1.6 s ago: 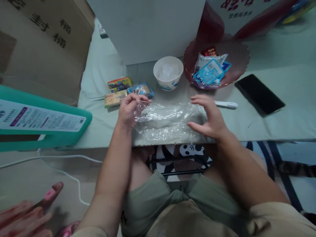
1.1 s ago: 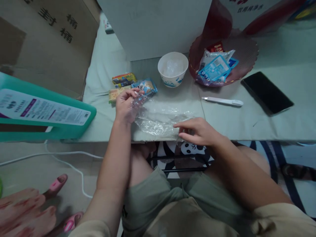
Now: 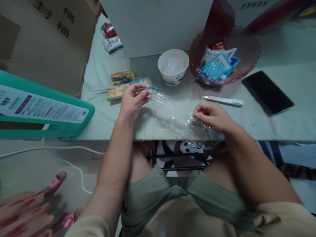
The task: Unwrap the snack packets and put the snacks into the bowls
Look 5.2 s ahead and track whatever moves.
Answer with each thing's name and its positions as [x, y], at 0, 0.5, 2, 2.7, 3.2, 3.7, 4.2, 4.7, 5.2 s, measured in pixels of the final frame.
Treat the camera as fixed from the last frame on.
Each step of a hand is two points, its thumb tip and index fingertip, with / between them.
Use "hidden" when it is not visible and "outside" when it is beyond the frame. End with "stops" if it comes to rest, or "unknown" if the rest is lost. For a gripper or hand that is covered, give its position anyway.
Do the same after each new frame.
clear plastic wrap: [177, 117] [178, 116] [182, 107] [180, 117] [179, 107] [184, 111] [180, 110] [184, 108] [189, 99]
left hand: [150, 89]/[144, 88] [155, 90]/[149, 85] [167, 95]/[172, 101] [170, 108]/[171, 100] [168, 104]/[169, 102] [178, 101]/[169, 104] [171, 98]/[165, 92] [173, 98]/[170, 103] [174, 97]/[174, 97]
right hand: [190, 117]/[196, 117] [188, 116]/[195, 117] [188, 113]/[194, 112] [191, 110]/[190, 94] [195, 106]/[193, 106] [210, 100]/[192, 99] [187, 109]/[190, 110] [200, 100]/[195, 105] [195, 105]/[198, 101]

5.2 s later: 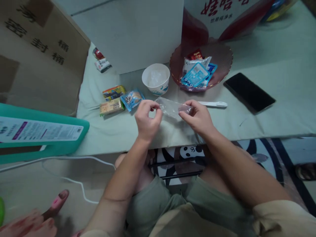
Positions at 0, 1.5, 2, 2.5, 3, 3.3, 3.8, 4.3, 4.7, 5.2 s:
blue snack packet: [132, 99] hidden [142, 102] [154, 102] [158, 97] [154, 102] [170, 114] [169, 118] stops
white utility knife: [211, 104] [211, 104] [202, 103] [190, 102] [173, 113] [190, 105] [200, 107] stops
clear plastic wrap: hidden hidden [142, 102] [154, 102] [158, 97] [154, 102] [170, 114] [163, 115] [165, 113] [167, 118]
left hand: [158, 108]/[158, 108] [147, 86]/[145, 75] [142, 105]/[140, 97] [151, 102]/[152, 98] [159, 103]/[155, 93] [155, 103]/[148, 100] [164, 115]/[163, 112] [150, 108]/[146, 109] [147, 106]/[143, 99] [150, 125]/[149, 126]
right hand: [178, 113]/[182, 109] [174, 101]/[172, 103] [195, 105]/[192, 98] [187, 104]/[185, 99] [168, 117]/[170, 123] [187, 109]/[185, 108] [183, 116]/[176, 106] [186, 116]/[182, 117] [191, 111]/[186, 103] [179, 135]/[177, 133]

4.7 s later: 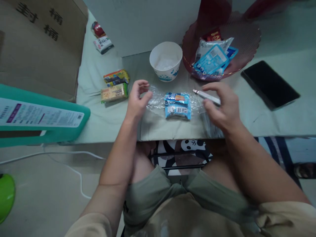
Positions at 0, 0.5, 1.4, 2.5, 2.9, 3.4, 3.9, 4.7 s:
blue snack packet: [178, 106] [177, 107] [178, 109] [230, 40] [204, 56] stops
clear plastic wrap: [173, 103] [176, 109] [168, 117] [172, 107] [162, 104] [172, 108] stops
left hand: [152, 94]/[148, 86] [156, 115]/[155, 117] [164, 109]/[159, 112] [147, 97]/[143, 101] [145, 96]/[142, 97] [162, 124]/[161, 117] [147, 117]/[134, 117] [136, 99]/[143, 105]
right hand: [203, 102]/[197, 93] [187, 128]/[184, 126] [180, 119]/[175, 98] [200, 72]/[195, 54] [179, 121]/[174, 109] [189, 116]/[186, 118] [199, 116]/[200, 116] [200, 114]/[207, 117]

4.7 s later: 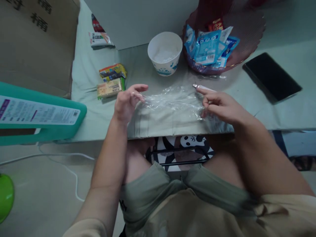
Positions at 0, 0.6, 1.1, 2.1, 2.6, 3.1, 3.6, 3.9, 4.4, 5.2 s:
clear plastic wrap: [173, 103] [176, 110] [170, 108] [176, 100] [178, 93] [174, 102] [171, 106] [171, 108] [175, 124] [173, 91]
left hand: [134, 93]/[142, 100] [160, 107]/[159, 103] [149, 89]/[146, 97] [163, 116]/[161, 118] [145, 95]/[146, 91] [144, 95]/[143, 93] [137, 104]/[142, 91] [140, 102]/[144, 94] [162, 129]/[162, 126] [165, 98]/[166, 94]
right hand: [201, 109]/[208, 112] [199, 114]/[209, 116] [198, 115]/[205, 117] [207, 89]/[210, 87] [200, 95]/[206, 77] [201, 101]/[201, 79] [205, 106]/[202, 90] [211, 101]/[209, 90] [173, 129]/[164, 108] [178, 96]/[184, 92]

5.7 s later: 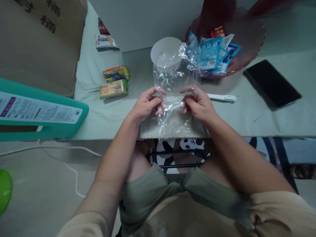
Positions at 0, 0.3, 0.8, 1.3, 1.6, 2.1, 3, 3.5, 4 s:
white utility knife: [218, 97] [218, 97] [218, 97] [218, 97] [218, 97] [218, 97] [218, 97] [218, 97] [207, 97]
clear plastic wrap: [174, 95] [173, 102] [172, 104] [175, 97] [172, 106] [180, 103] hidden hidden hidden
left hand: [166, 100]/[166, 96] [159, 90]/[163, 100] [166, 98]/[160, 89] [166, 99]/[168, 92] [160, 97]/[161, 99] [182, 107]/[180, 93] [173, 63]/[173, 63] [136, 88]/[127, 76] unknown
right hand: [179, 97]/[176, 95] [192, 91]/[181, 102] [175, 104]/[180, 84] [179, 98]/[182, 94] [187, 95]/[184, 102] [182, 104]/[184, 101] [195, 79]/[189, 85] [186, 89]/[185, 92] [198, 102]/[195, 91]

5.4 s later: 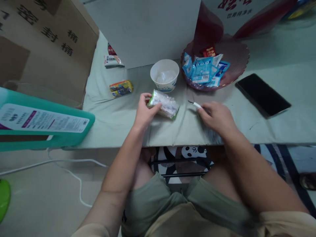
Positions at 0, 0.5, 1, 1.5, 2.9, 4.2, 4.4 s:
white utility knife: [198, 107] [208, 106] stops
green and yellow cracker packet: [164, 105] [171, 115] [167, 115] [165, 115] [168, 115] [229, 57] [219, 65]
clear plastic wrap: [164, 105] [171, 114] [175, 113] [166, 111] [169, 118] [167, 119] [165, 120]
left hand: [159, 102]/[150, 97] [164, 109]/[168, 105] [159, 110]/[156, 99] [133, 108]/[132, 104] [140, 104]/[137, 106] [146, 106]/[143, 109] [144, 104]/[141, 107]
right hand: [196, 109]/[196, 113] [183, 117]/[174, 112] [196, 109]/[194, 99] [196, 96]/[192, 93] [177, 141]/[178, 147] [230, 51]/[247, 36] [208, 95]/[208, 83]

